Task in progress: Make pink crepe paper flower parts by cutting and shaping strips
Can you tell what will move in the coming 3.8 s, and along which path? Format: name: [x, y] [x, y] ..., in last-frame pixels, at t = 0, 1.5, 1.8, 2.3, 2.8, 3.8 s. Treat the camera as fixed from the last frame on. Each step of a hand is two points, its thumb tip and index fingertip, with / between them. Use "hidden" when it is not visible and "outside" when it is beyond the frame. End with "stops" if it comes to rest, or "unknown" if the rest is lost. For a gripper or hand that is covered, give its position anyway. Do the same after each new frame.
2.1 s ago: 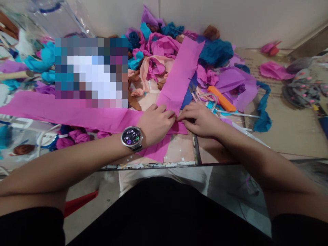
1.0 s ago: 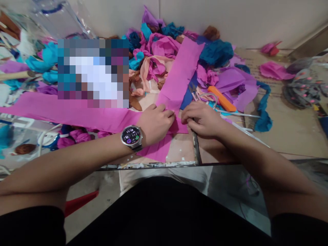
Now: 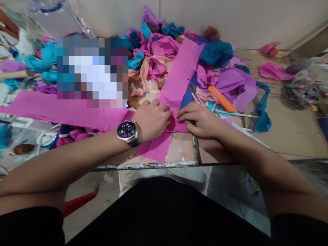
left hand: [170, 120]/[170, 114] [169, 121]/[167, 123] [169, 120]/[168, 122] [168, 122]/[168, 122] [169, 121]/[168, 121] [169, 113]/[170, 113]
right hand: [187, 122]/[178, 125] [187, 121]/[178, 124] [188, 123]/[182, 127] [186, 119]/[188, 123] [187, 123]/[188, 124] [181, 124]/[182, 121]

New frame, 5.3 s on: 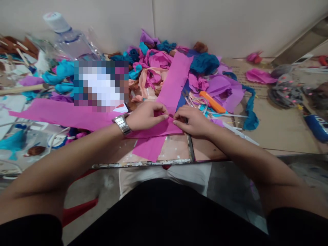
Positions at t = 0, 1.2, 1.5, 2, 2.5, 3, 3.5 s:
long pink crepe paper strip: [95, 119] [82, 119] [82, 118] [82, 119] [84, 117] [85, 119] [86, 119]
left hand: [168, 116]/[167, 117] [155, 115]/[155, 118] [156, 116]/[156, 119] [154, 115]/[155, 118] [152, 111]/[145, 115] [153, 111]/[146, 112] [155, 120]/[146, 107]
right hand: [173, 121]/[176, 123] [162, 121]/[159, 111] [162, 121]/[158, 115] [162, 121]/[157, 119] [164, 115]/[160, 113] [164, 114]/[160, 110] [166, 114]/[162, 109]

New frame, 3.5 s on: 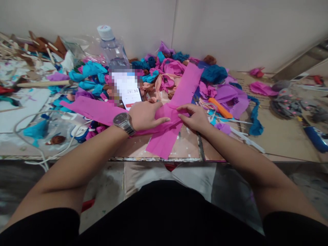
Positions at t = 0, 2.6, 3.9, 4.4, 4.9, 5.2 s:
long pink crepe paper strip: [110, 113] [87, 134] [149, 150] [154, 147] stops
right hand: [180, 115]/[176, 110] [174, 125]/[169, 116] [181, 126]/[173, 118] [179, 122]/[173, 117] [177, 126]/[172, 111] [177, 125]/[171, 112]

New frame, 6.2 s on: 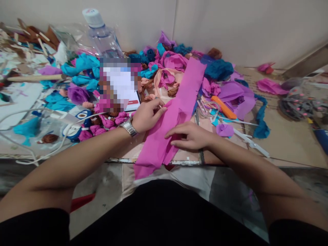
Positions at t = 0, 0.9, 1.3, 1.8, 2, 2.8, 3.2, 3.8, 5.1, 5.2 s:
long pink crepe paper strip: [156, 141] [162, 130] [163, 129] [163, 130] [161, 130] [165, 134] [164, 128] [172, 116] [167, 127] [167, 127]
left hand: [167, 108]/[164, 110] [173, 93]/[169, 94] [187, 92]/[186, 92] [198, 98]/[198, 97] [196, 102]/[196, 101] [182, 97]/[181, 98] [189, 92]/[188, 92] [214, 94]/[214, 94] [196, 100]/[196, 99] [196, 100]/[196, 99]
right hand: [172, 145]/[165, 139] [170, 154]/[163, 149] [172, 153]/[162, 147] [170, 163]/[157, 153] [167, 150]/[160, 144] [168, 150]/[177, 146] [168, 150]/[163, 146] [165, 144]/[166, 141] [178, 151]/[175, 152] [178, 152]/[177, 154]

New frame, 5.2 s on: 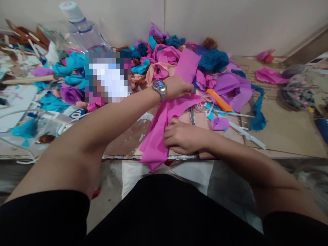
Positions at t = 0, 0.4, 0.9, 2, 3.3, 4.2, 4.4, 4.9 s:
long pink crepe paper strip: [161, 123] [161, 123] [153, 123] [134, 134] [140, 130] [149, 135] [160, 136] [153, 141]
left hand: [190, 93]/[191, 93] [191, 93]/[191, 93] [190, 95]/[191, 95] [186, 98]/[187, 97] [170, 110]/[171, 101] [163, 133]/[167, 130] [159, 136]/[159, 135] [156, 133]/[155, 132]
right hand: [171, 147]/[171, 149] [163, 153]/[164, 155] [127, 154]/[126, 154] [113, 175]/[111, 175] [174, 106]/[172, 99] [177, 105]/[174, 104] [176, 108]/[174, 105] [166, 122]/[162, 116]

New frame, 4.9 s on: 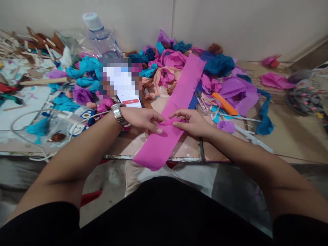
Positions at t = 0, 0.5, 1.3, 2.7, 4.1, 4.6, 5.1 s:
long pink crepe paper strip: [160, 142] [159, 142] [161, 142] [162, 142] [129, 149] [145, 142] [147, 142]
left hand: [163, 135]/[162, 134] [172, 121]/[165, 124] [175, 121]/[169, 124] [178, 122]/[173, 125] [100, 145]/[101, 141] [178, 110]/[178, 108] [176, 113]/[173, 117]
right hand: [172, 124]/[169, 118] [175, 122]/[171, 116] [176, 120]/[172, 118] [174, 119]/[173, 116] [181, 108]/[179, 107] [178, 111]/[176, 109] [181, 116]/[176, 110]

